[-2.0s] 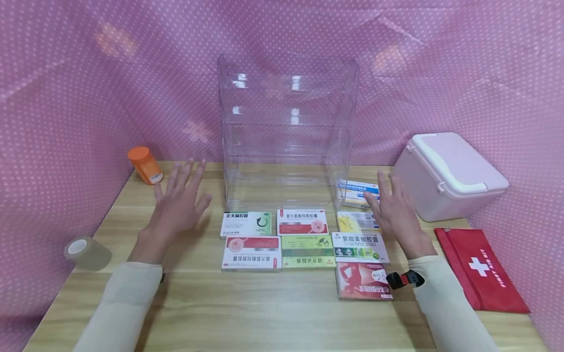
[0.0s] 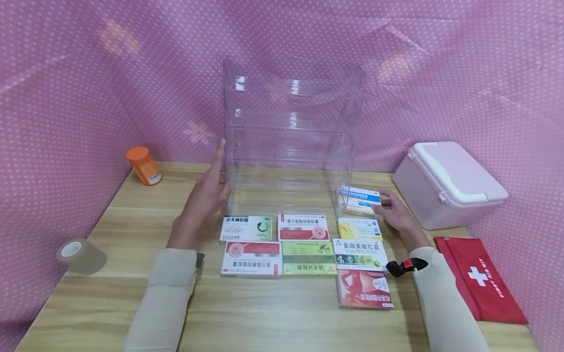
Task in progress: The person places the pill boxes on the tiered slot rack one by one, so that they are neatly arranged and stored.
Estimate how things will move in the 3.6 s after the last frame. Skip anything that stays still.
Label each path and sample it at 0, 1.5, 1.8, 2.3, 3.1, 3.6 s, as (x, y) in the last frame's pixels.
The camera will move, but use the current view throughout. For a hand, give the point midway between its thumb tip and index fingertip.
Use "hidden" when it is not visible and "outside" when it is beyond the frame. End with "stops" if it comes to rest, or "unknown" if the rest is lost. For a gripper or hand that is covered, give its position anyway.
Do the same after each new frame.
blue and white pill box: (360, 199) (363, 201) (363, 201) (366, 200) (390, 163) (380, 125)
right hand: (372, 197) (376, 200) (376, 200) (379, 199) (411, 170) (404, 130)

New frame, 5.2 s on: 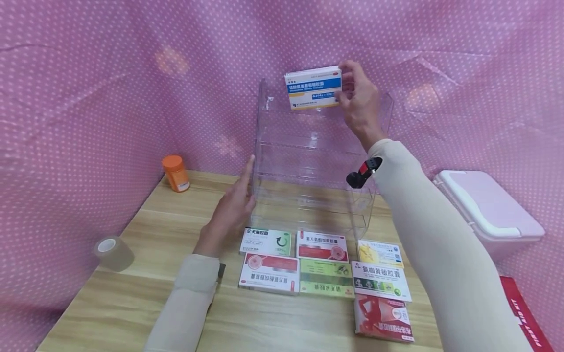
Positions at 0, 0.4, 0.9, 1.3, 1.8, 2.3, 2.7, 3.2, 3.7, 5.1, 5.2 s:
blue and white pill box: (314, 88) (307, 92) (295, 92) stops
right hand: (334, 82) (324, 88) (313, 92) (313, 92) (315, 92) (319, 96) (332, 99) (361, 112) (380, 171) (396, 255) (396, 255)

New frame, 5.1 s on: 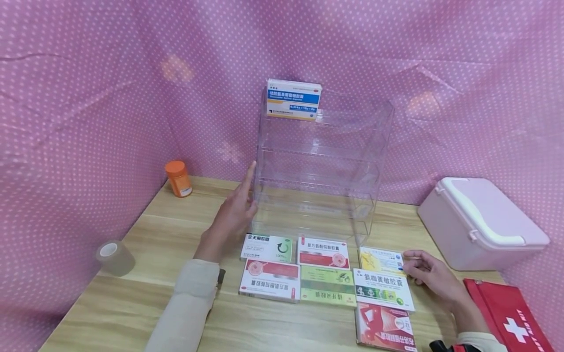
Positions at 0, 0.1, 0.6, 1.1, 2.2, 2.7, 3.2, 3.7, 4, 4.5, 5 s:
yellow and white pill box: (382, 260) (382, 260) (382, 260) (382, 261) (385, 260) (386, 259) (388, 256) (393, 249) (402, 240) (405, 216) (392, 175)
right hand: (398, 262) (398, 262) (396, 261) (394, 261) (396, 262) (398, 256) (401, 252) (407, 247) (416, 242) (420, 222) (409, 178)

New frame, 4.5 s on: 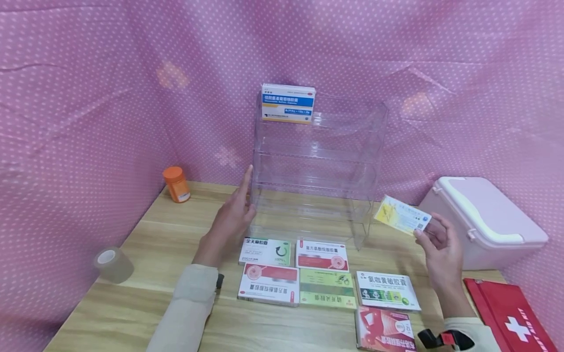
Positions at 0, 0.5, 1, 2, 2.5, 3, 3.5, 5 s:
yellow and white pill box: (402, 216) (386, 174) (361, 125) (346, 103) (338, 108) stops
right hand: (418, 222) (405, 178) (380, 124) (362, 95) (353, 104) (351, 108) (361, 111) (385, 228)

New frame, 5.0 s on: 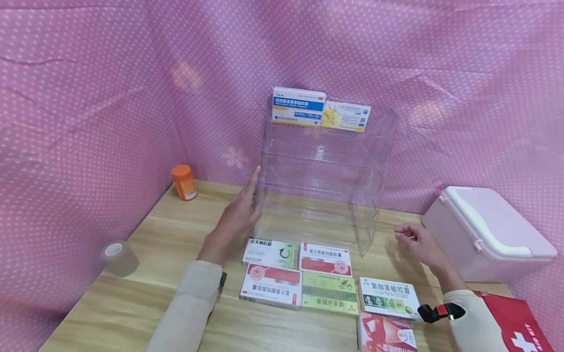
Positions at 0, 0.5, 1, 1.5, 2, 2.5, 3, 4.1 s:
right hand: (391, 234) (386, 254) (388, 261) (393, 270) (419, 297) (413, 293) (403, 283) (403, 289)

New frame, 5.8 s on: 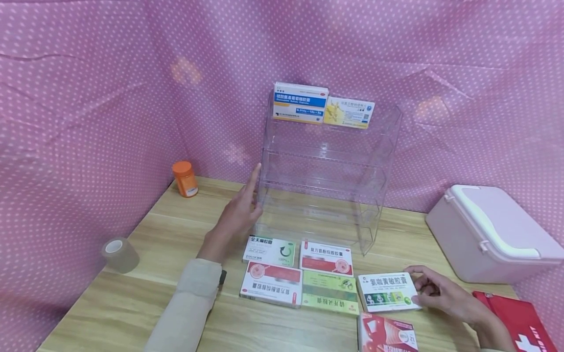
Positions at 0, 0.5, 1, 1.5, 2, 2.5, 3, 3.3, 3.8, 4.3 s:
white pill box with green picture strip: (389, 291) (391, 292) (388, 287) (391, 270) (377, 228) (337, 181) (330, 129) (320, 136) (300, 136) (295, 136)
right hand: (405, 284) (406, 284) (404, 279) (409, 266) (397, 231) (360, 179) (350, 130) (340, 133) (320, 136) (315, 135)

